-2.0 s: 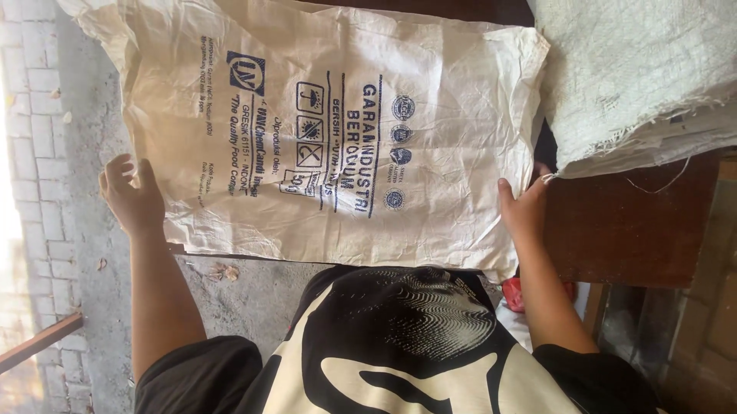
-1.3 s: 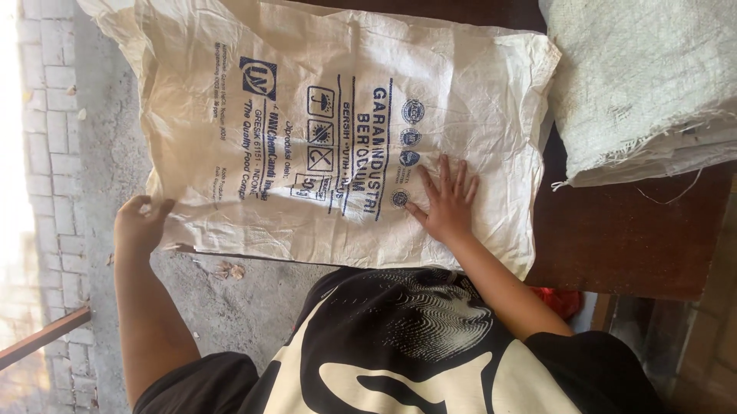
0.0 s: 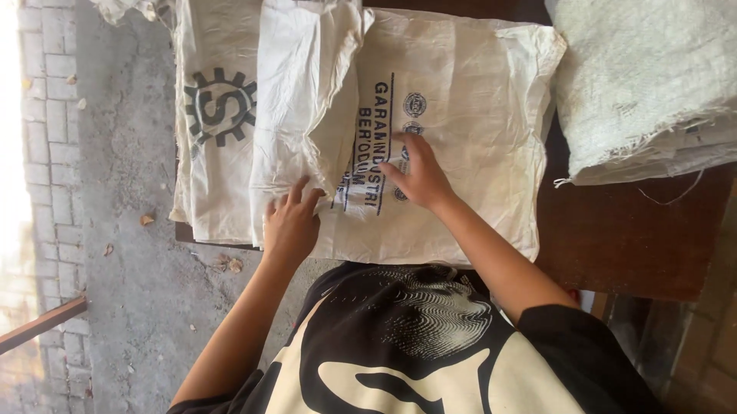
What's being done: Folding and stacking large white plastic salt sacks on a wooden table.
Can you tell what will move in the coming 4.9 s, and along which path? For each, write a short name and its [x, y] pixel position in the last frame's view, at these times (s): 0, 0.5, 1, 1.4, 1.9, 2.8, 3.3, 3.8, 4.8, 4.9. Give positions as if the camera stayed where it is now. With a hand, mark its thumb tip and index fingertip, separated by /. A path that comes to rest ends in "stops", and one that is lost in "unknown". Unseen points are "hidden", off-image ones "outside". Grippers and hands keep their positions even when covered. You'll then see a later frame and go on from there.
white salt sack with blue print: [386, 136] [376, 131] [372, 129] [381, 118] [391, 119] [388, 125] [389, 130] [411, 125] [435, 132] [437, 135]
left hand: [314, 219]/[322, 193] [315, 247]/[321, 216] [316, 239]/[310, 216] [281, 202]/[269, 172] [291, 202]/[277, 176] [287, 208]/[272, 182] [284, 202]/[246, 174] [365, 220]/[358, 173] [407, 233]/[405, 190] [409, 236]/[407, 192]
right hand: [384, 168]/[398, 136] [318, 70]/[346, 40] [343, 78]/[385, 52] [303, 145]/[308, 90] [326, 161]/[316, 115] [335, 177]/[319, 142] [337, 177]/[324, 140] [372, 127]/[365, 114] [370, 155]/[372, 107] [371, 151]/[373, 106]

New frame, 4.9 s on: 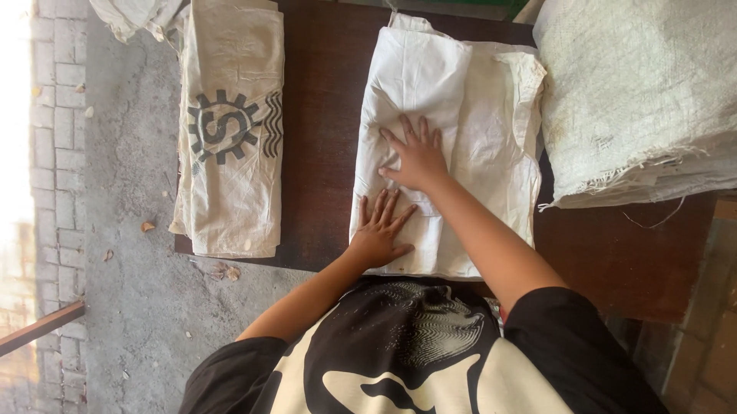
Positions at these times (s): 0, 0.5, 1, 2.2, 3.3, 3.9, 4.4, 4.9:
white salt sack with blue print: [443, 149] [443, 148] [445, 149] [423, 145] [457, 148] [451, 145] stops
left hand: [414, 246]/[414, 203] [397, 270]/[416, 207] [381, 214]/[387, 193] [394, 205]/[378, 143] [420, 219]/[413, 176] [442, 245]/[445, 206] [437, 247]/[445, 198] [439, 239]/[445, 176]
right hand: [380, 163]/[383, 121] [382, 161]/[378, 82] [384, 161]/[390, 105] [399, 152]/[390, 142] [475, 157]/[506, 140] [443, 219]/[459, 177] [432, 249]/[453, 205] [440, 198]/[459, 158]

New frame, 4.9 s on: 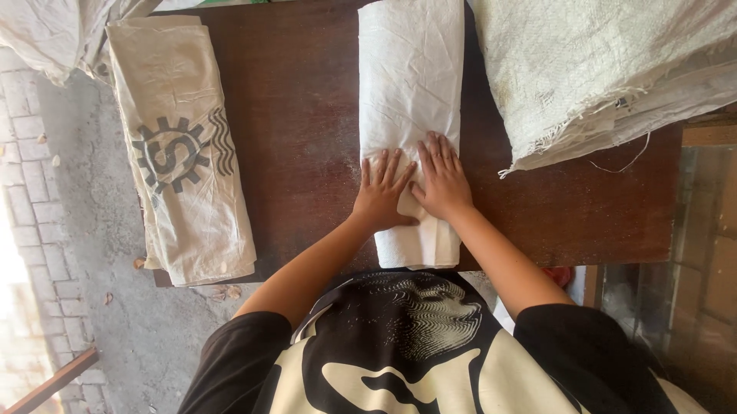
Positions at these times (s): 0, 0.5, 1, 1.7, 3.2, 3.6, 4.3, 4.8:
left hand: [418, 227]/[412, 163] [419, 228]/[410, 168] [418, 227]/[414, 162] [418, 225]/[412, 160] [417, 224]/[410, 162] [374, 200]/[381, 180] [385, 238]/[399, 220] [377, 216]/[377, 205]
right hand: [412, 186]/[422, 143] [386, 154]/[393, 108] [374, 131]/[383, 71] [381, 121]/[373, 51] [411, 209]/[423, 169] [411, 208]/[423, 169] [429, 198]/[425, 177] [459, 266]/[443, 197]

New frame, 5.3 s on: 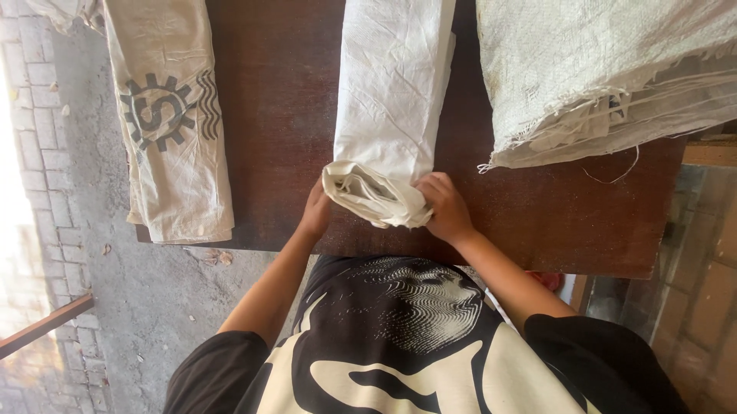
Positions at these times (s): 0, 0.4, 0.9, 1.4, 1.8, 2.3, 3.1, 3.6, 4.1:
white salt sack with blue print: [389, 109] [370, 119] [371, 119] [336, 109] [216, 112] [214, 101] [211, 104] [208, 100] [199, 92]
left hand: [334, 183]/[345, 174] [313, 165]/[324, 162] [331, 171]/[327, 133] [290, 158]/[284, 109] [175, 161]/[153, 113] [226, 169]/[177, 136] [254, 182]/[216, 138] [280, 184]/[245, 131] [275, 184]/[241, 132]
right hand: [403, 210]/[411, 193] [388, 215]/[387, 202] [413, 172]/[416, 153] [365, 88]/[383, 62] [254, 88]/[259, 58] [253, 100]/[259, 57] [261, 113]/[236, 86] [341, 183]/[333, 169] [577, 125]/[569, 126]

